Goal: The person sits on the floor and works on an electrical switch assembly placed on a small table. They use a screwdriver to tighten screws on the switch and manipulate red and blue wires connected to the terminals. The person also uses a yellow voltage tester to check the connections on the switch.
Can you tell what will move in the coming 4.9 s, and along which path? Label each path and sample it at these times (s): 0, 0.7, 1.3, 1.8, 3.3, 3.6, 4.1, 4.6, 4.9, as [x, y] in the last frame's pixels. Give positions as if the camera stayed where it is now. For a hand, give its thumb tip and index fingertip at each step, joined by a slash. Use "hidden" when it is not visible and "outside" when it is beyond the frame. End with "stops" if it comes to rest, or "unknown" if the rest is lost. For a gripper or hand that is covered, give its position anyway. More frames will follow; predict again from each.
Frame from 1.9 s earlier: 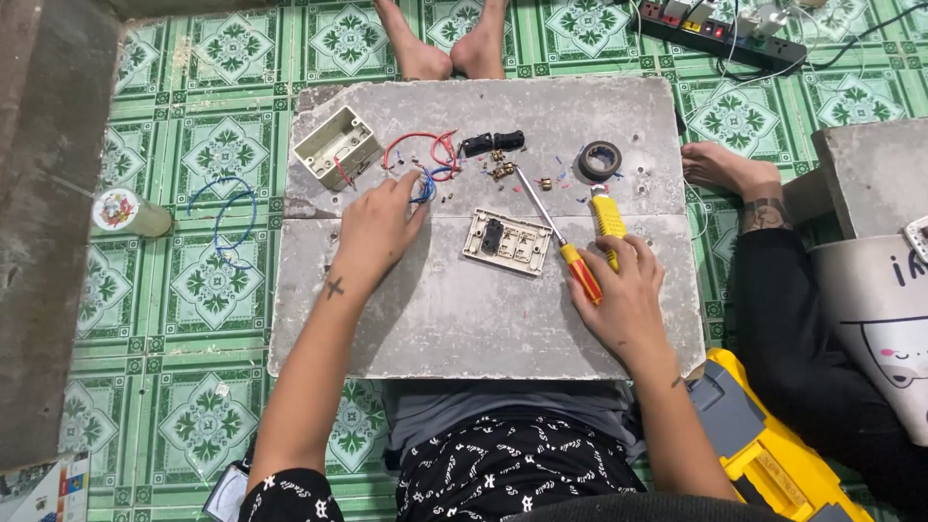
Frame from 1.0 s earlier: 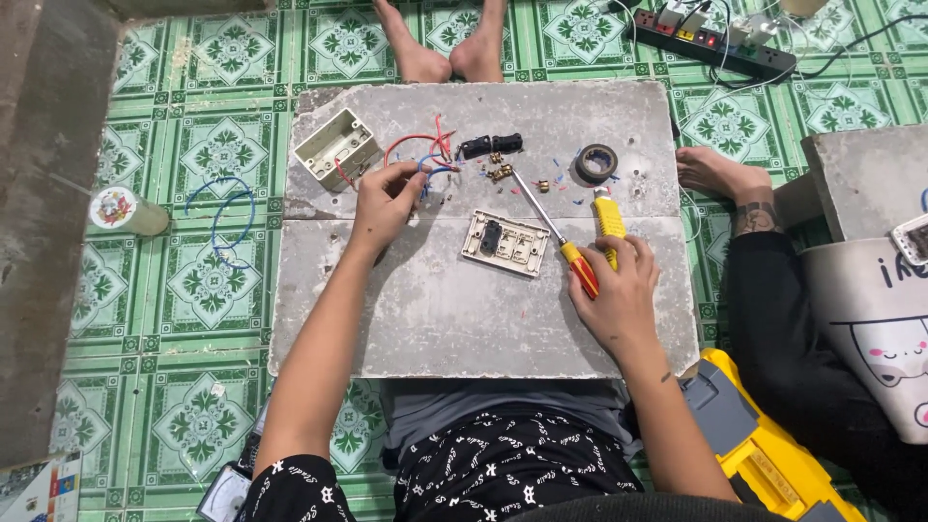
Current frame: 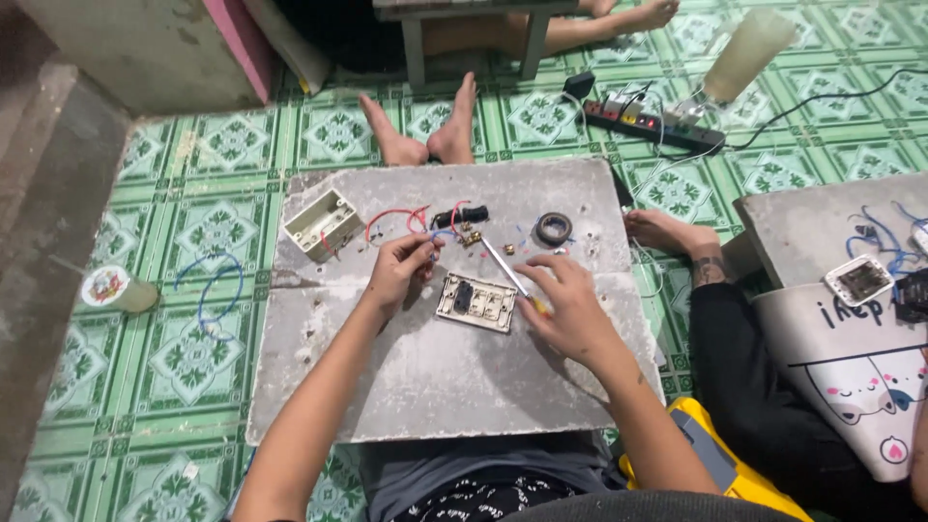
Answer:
short blue and red wires: [447, 233] [470, 257] [475, 260] [480, 257] [483, 249] stops
left hand: [430, 244]/[440, 243] [456, 265]/[466, 266] [465, 266]/[477, 261] [465, 275]/[472, 271] [460, 264]/[464, 259] [461, 269]/[464, 256] [461, 265]/[459, 264] stops
right hand: [517, 302]/[511, 269] [475, 263]/[480, 279] [482, 260]/[479, 275] [482, 260]/[484, 273] [483, 259]/[489, 271] [486, 254]/[491, 266] stops

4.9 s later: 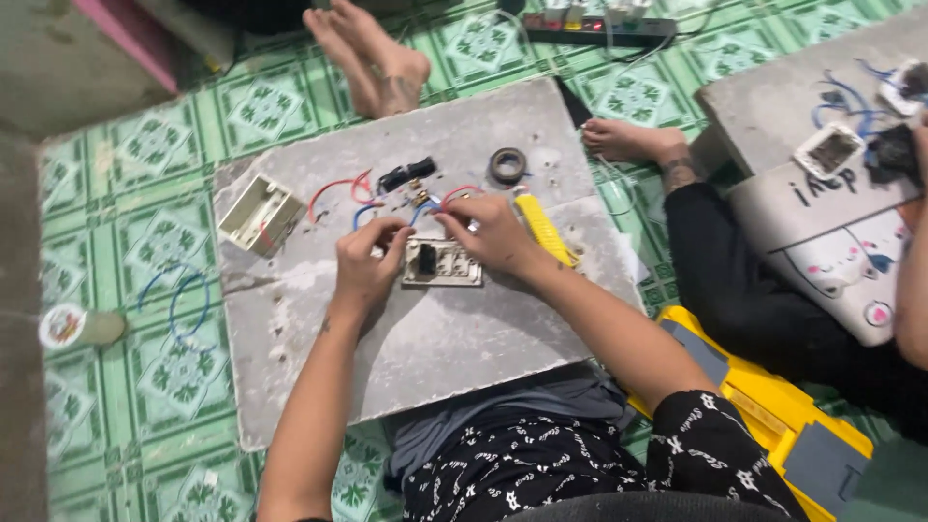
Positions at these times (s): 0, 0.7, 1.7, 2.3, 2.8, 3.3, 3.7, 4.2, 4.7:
short blue and red wires: [436, 206] [441, 210] [425, 237] [423, 244] [425, 246] [427, 246] [428, 249] [431, 245] [434, 243]
left hand: [411, 227]/[408, 227] [415, 264]/[423, 233] [425, 275]/[424, 237] [430, 276]/[428, 239] [429, 275]/[429, 241] [422, 262]/[422, 255] [422, 263]/[422, 257] [423, 270]/[423, 258] [424, 280]/[422, 261]
right hand: [436, 215]/[441, 219] [442, 217]/[447, 221] [432, 243]/[433, 241] [434, 249]/[434, 250] [439, 247]/[440, 250] [438, 247]/[439, 248] [437, 256]/[445, 252] [461, 195]/[460, 203] [441, 225]/[432, 217]

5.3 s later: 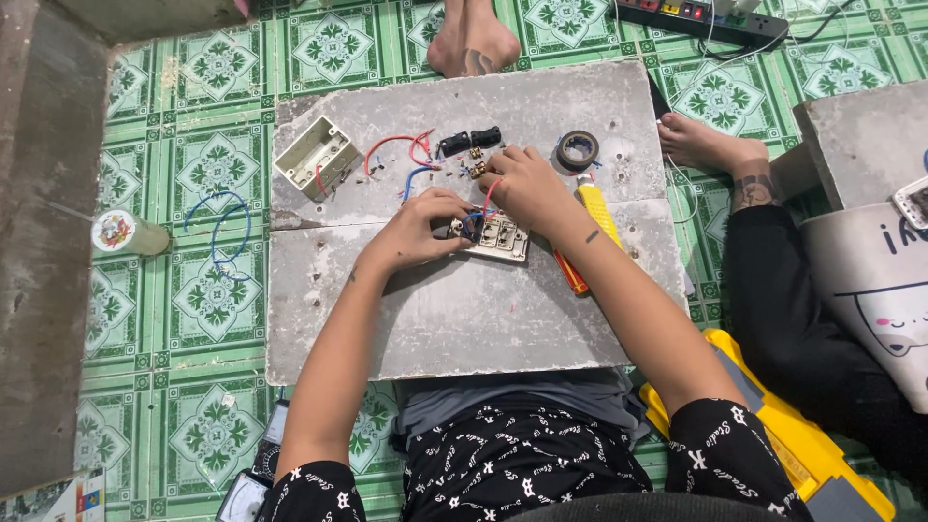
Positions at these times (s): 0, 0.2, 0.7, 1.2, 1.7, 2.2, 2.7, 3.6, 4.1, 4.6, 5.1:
white switch plate with black module: [492, 235] [489, 232] [485, 216] [485, 202] [483, 195] [484, 195] [484, 194] [475, 184] [475, 184] [477, 180] [471, 168]
short blue and red wires: [481, 210] [476, 208] [454, 189] [447, 180] [447, 173] [448, 170] [453, 171] [455, 174] [465, 179] [464, 179] [431, 158]
left hand: [469, 246]/[471, 226] [465, 243]/[466, 222] [461, 232]/[459, 210] [461, 220]/[458, 199] [461, 215]/[458, 195] [464, 217]/[460, 198] [463, 215]/[458, 197] [464, 207]/[458, 191] [465, 210]/[464, 195] [465, 207]/[463, 195] [456, 196]/[446, 181]
right hand: [485, 189]/[493, 188] [485, 187]/[494, 189] [520, 162]/[519, 159] [523, 166]/[519, 163] [514, 162]/[508, 157] [512, 166]/[504, 159] [506, 170]/[498, 165] [482, 205]/[480, 198] [483, 206]/[482, 200] [482, 205]/[480, 197] [523, 144]/[523, 141]

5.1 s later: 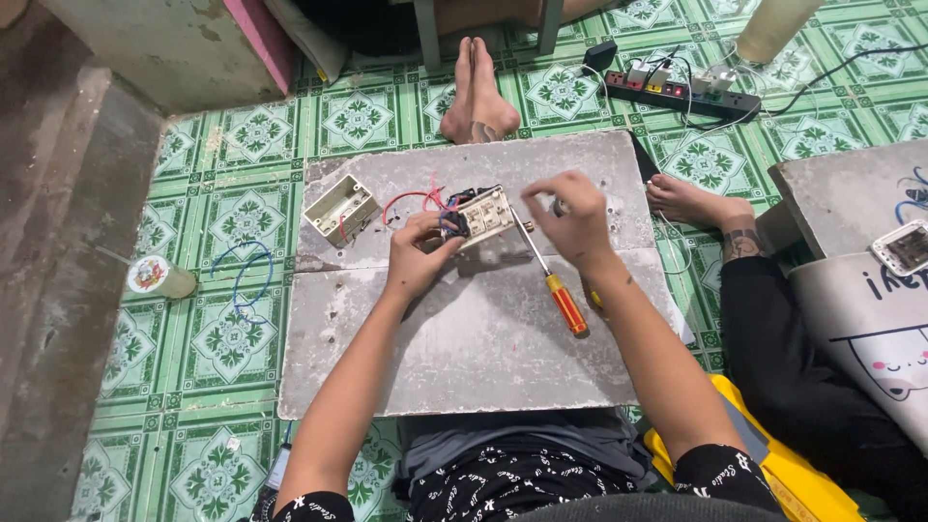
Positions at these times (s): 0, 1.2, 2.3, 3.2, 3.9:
red and yellow screwdriver: [551, 278] [558, 256] [549, 229] [571, 195] [562, 193]
right hand: [522, 197]/[522, 194] [530, 232]/[533, 233] [524, 200]/[513, 208] [553, 182]/[548, 155] [551, 188]/[538, 193]

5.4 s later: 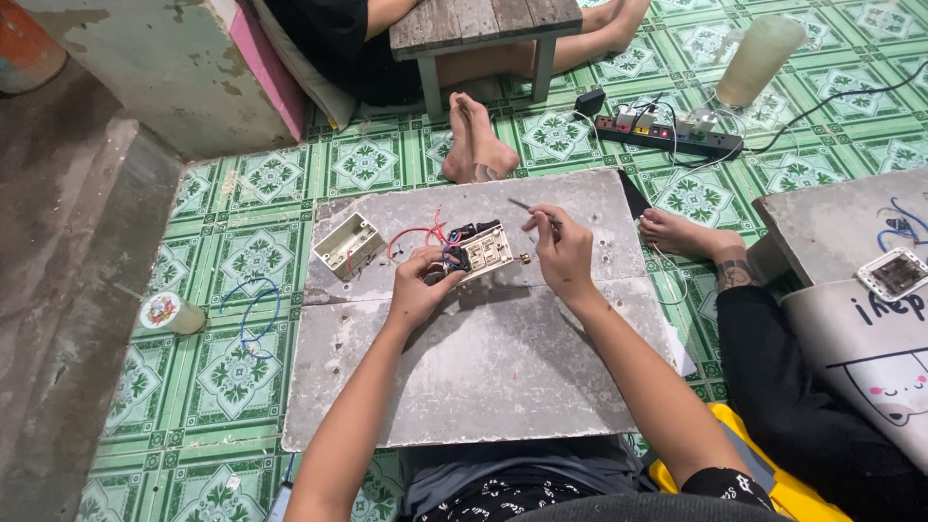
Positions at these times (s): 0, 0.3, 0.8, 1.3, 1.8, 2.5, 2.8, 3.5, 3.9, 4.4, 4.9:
red and yellow screwdriver: [551, 225] [541, 233] [526, 244] [538, 237] [547, 231] [556, 255] [555, 257] [552, 262] stops
right hand: [542, 211]/[529, 215] [526, 224]/[524, 238] [507, 237]/[514, 248] [530, 223]/[528, 243] [547, 212]/[537, 229] [570, 197]/[544, 218] [561, 199]/[557, 209] [557, 202]/[552, 211] [544, 212]/[551, 210] [550, 203]/[538, 217] [537, 216]/[535, 213]

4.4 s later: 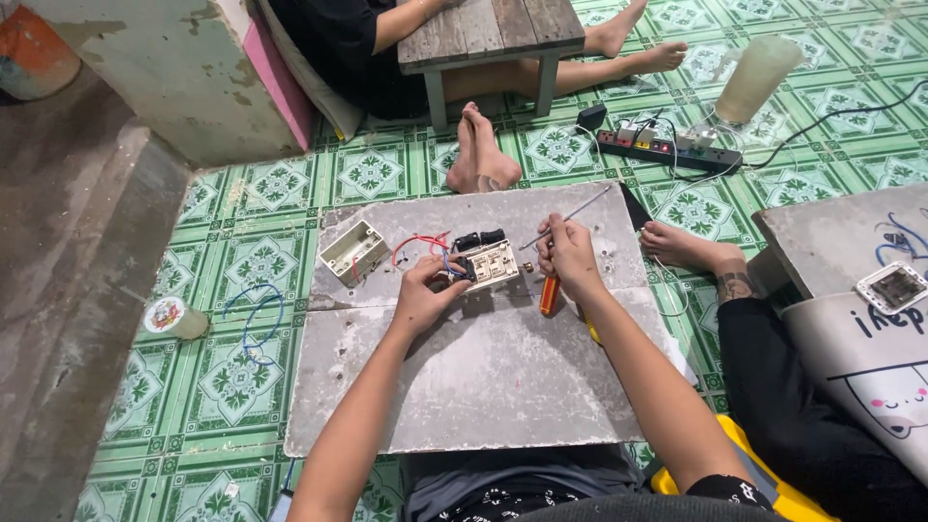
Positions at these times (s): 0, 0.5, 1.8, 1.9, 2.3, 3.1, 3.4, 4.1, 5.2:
red and yellow screwdriver: [552, 271] [552, 272] [549, 260] [549, 260] [549, 255] [538, 251] [536, 251] [519, 257] [532, 260]
right hand: [552, 212]/[540, 226] [540, 225]/[538, 222] [547, 220]/[546, 234] [546, 221]/[544, 235] [546, 221]/[544, 235] [535, 233]/[526, 262] [529, 236]/[522, 260] [510, 251]/[509, 278] [528, 238]/[526, 269]

